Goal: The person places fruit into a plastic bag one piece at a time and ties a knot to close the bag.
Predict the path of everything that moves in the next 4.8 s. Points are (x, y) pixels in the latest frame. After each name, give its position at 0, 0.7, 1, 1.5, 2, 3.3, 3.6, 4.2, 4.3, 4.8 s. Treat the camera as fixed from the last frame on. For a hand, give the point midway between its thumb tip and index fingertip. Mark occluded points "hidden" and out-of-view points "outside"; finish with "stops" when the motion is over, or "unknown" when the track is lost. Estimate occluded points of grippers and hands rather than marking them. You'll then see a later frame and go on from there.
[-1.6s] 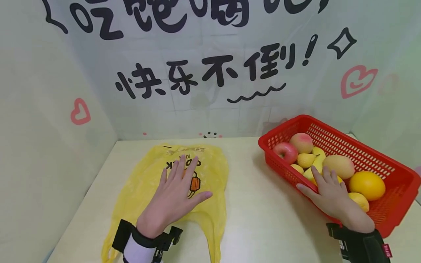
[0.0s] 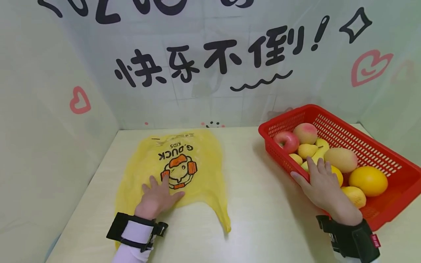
yellow plastic bag with duck print: (176, 172) (188, 181) (188, 184) (189, 190) (188, 189) (188, 193) (188, 192) (191, 190) (193, 189) (192, 181)
left hand: (173, 181) (196, 193) (205, 203) (208, 194) (209, 190) (211, 181) (210, 178) (203, 165) (200, 162) (174, 148)
right hand: (293, 165) (285, 164) (285, 164) (284, 164) (286, 165) (228, 190) (220, 189) (219, 191) (219, 191) (221, 194)

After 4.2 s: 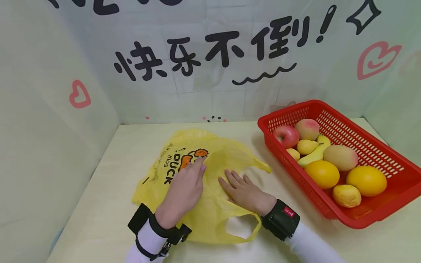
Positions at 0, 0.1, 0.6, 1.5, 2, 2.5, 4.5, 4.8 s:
yellow plastic bag with duck print: (192, 186) (194, 184) (192, 177) (200, 185) stops
pale yellow peach: (341, 158) (341, 158) (341, 158) (341, 158) (341, 158) (341, 158) (338, 147) (331, 132)
left hand: (204, 161) (201, 157) (174, 144) (194, 165) stops
right hand: (220, 186) (220, 187) (222, 189) (229, 175) (277, 167) (307, 149) (323, 143) (314, 132)

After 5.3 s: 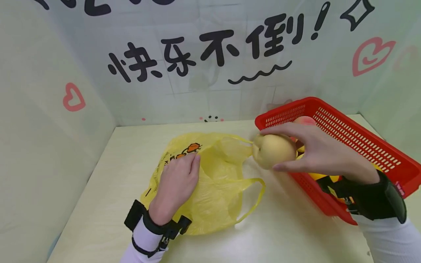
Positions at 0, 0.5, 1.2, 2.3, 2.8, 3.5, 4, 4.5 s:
pale yellow peach: (274, 151) (233, 164) (211, 170) hidden hidden hidden hidden hidden
right hand: (262, 151) (223, 164) (206, 171) (187, 182) (190, 182) (195, 177) (224, 149) (284, 120)

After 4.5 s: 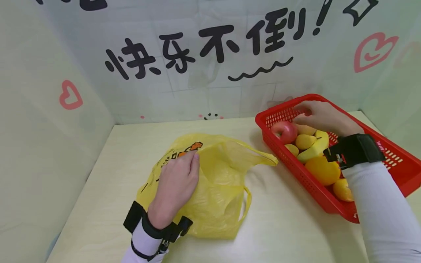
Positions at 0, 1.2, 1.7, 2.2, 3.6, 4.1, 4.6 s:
peach with pink blush: (305, 126) hidden (301, 124) (299, 123) (240, 141) (227, 166) (208, 167)

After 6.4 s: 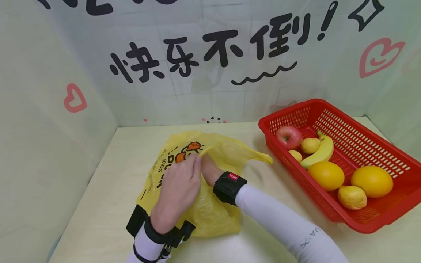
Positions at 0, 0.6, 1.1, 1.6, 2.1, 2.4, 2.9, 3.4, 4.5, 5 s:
red apple: (289, 137) (289, 137) (289, 137) (289, 137) (289, 137) (288, 136) (286, 135) (285, 133) (251, 130) (229, 164)

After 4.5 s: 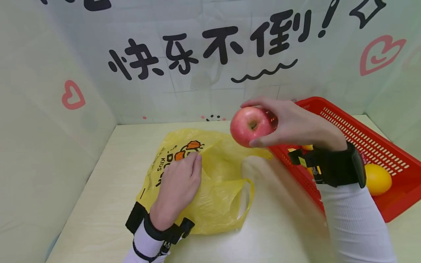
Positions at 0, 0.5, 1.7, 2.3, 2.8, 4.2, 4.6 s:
red apple: (251, 127) (228, 162) (208, 179) hidden hidden hidden hidden
right hand: (242, 129) (220, 164) (202, 187) (200, 202) (199, 201) (272, 128) (289, 132)

